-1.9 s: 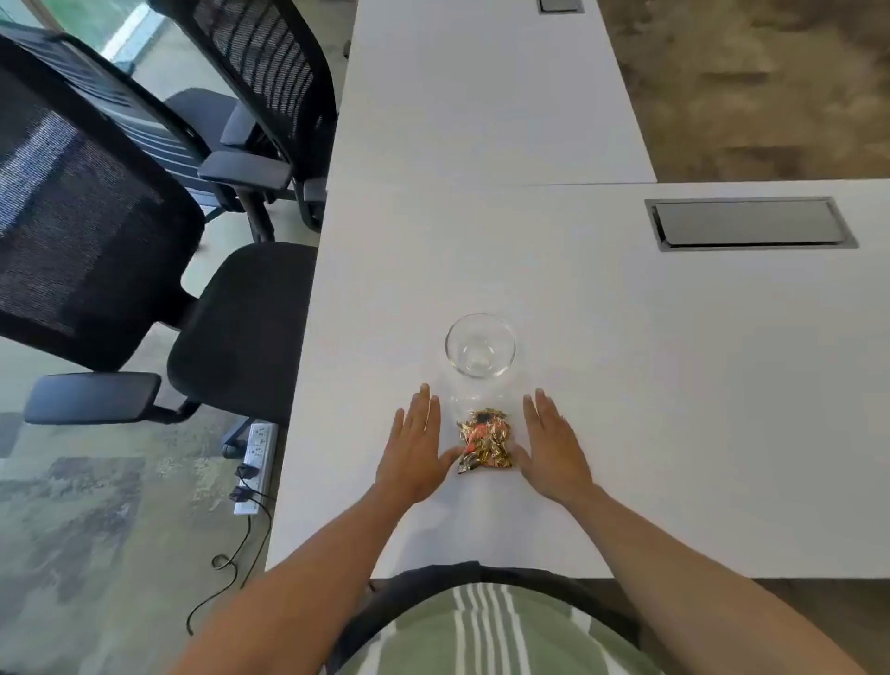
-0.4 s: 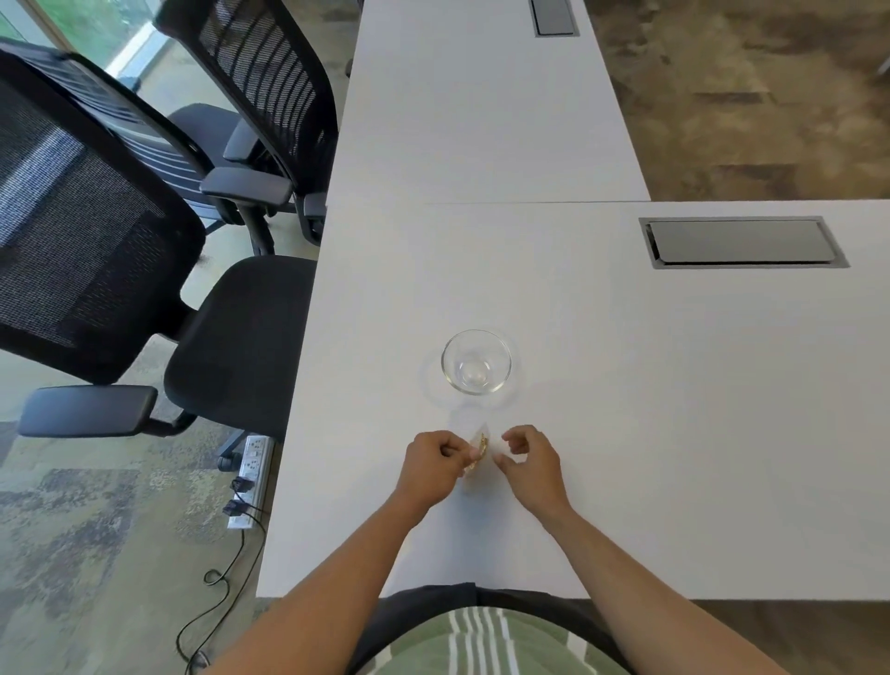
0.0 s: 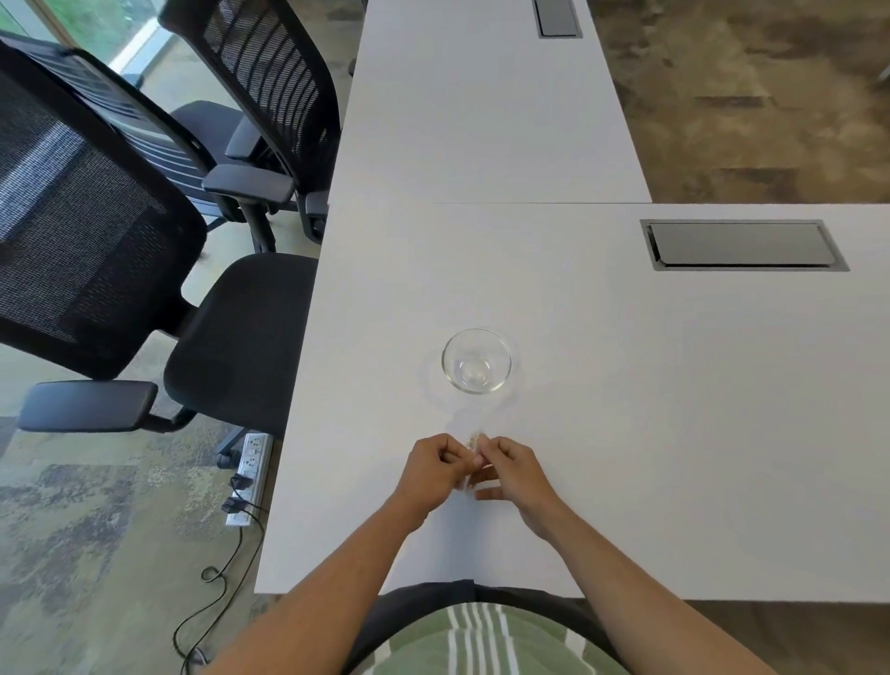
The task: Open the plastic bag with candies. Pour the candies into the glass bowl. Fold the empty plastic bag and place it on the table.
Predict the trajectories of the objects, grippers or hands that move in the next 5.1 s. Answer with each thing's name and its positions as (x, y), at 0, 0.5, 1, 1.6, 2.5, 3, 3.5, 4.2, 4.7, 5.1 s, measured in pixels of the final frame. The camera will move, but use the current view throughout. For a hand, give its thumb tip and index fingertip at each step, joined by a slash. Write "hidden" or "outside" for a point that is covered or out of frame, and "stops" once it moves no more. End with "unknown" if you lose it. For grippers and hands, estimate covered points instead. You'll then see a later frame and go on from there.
clear plastic zip bag: (471, 462) (466, 466) (461, 449) (466, 439) (537, 385) (516, 364) (513, 356) (495, 414) (489, 441) (482, 455)
gold and orange wrapped candies: (471, 459) (466, 470) (461, 438) (466, 439) (536, 394) (515, 373) (475, 368) stops
left hand: (481, 459)/(470, 466) (467, 451)/(462, 463) (436, 426)/(435, 443) (446, 418)/(441, 430) (465, 349)/(457, 362) (451, 374)/(443, 351) (451, 367)/(434, 353) (465, 419)/(458, 409) (458, 422)/(457, 413) (455, 424)/(450, 412)
right hand: (478, 436)/(471, 462) (476, 445)/(470, 460) (480, 431)/(478, 453) (495, 436)/(500, 449) (554, 369)/(529, 369) (520, 358)/(524, 346) (512, 362)/(521, 335) (523, 429)/(524, 404) (513, 454)/(521, 431) (515, 459)/(516, 447)

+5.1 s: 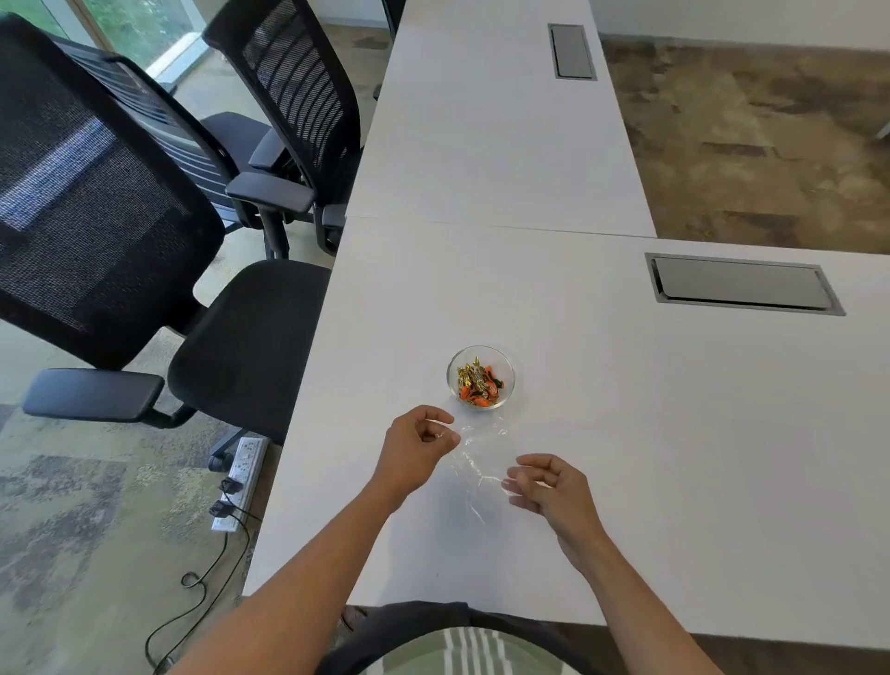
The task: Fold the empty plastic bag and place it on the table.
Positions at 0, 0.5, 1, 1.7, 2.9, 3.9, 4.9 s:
clear plastic zip bag: (483, 468) (493, 488) (485, 492) (480, 491) (477, 488) (472, 496) (466, 498)
left hand: (458, 435)/(453, 423) (461, 442)/(453, 426) (454, 449)/(450, 426) (462, 450)/(457, 431) (476, 452)/(470, 434) (449, 456)/(452, 446) (448, 431)/(442, 424)
right hand: (514, 475)/(516, 462) (508, 450)/(505, 456) (511, 453)/(507, 458) (490, 448)/(486, 450) (478, 451)/(477, 452) (501, 454)/(487, 458) (494, 435)/(504, 424)

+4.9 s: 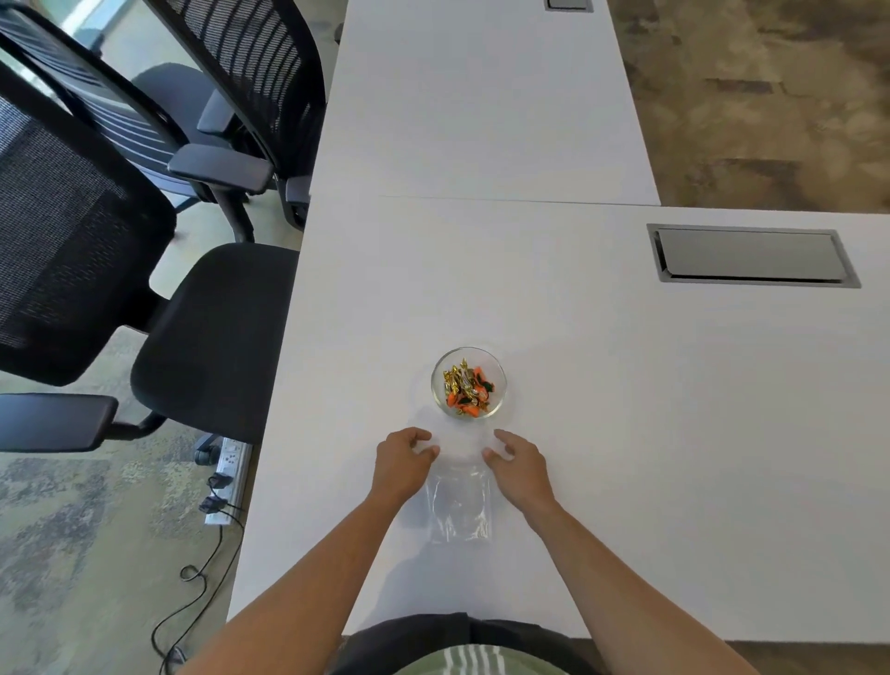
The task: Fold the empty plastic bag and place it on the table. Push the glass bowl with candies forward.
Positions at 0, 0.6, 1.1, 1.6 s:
gold and orange wrapped candies: (467, 390) (467, 388) (524, 318) (560, 269)
small glass bowl: (469, 384) (470, 383) (527, 313) (565, 262)
left hand: (435, 446)/(428, 437) (447, 387)/(448, 362) (494, 318)/(517, 296) (532, 268)/(549, 253)
right hand: (486, 447)/(496, 431) (493, 388)/(494, 372) (548, 325)/(551, 311) (581, 280)/(584, 260)

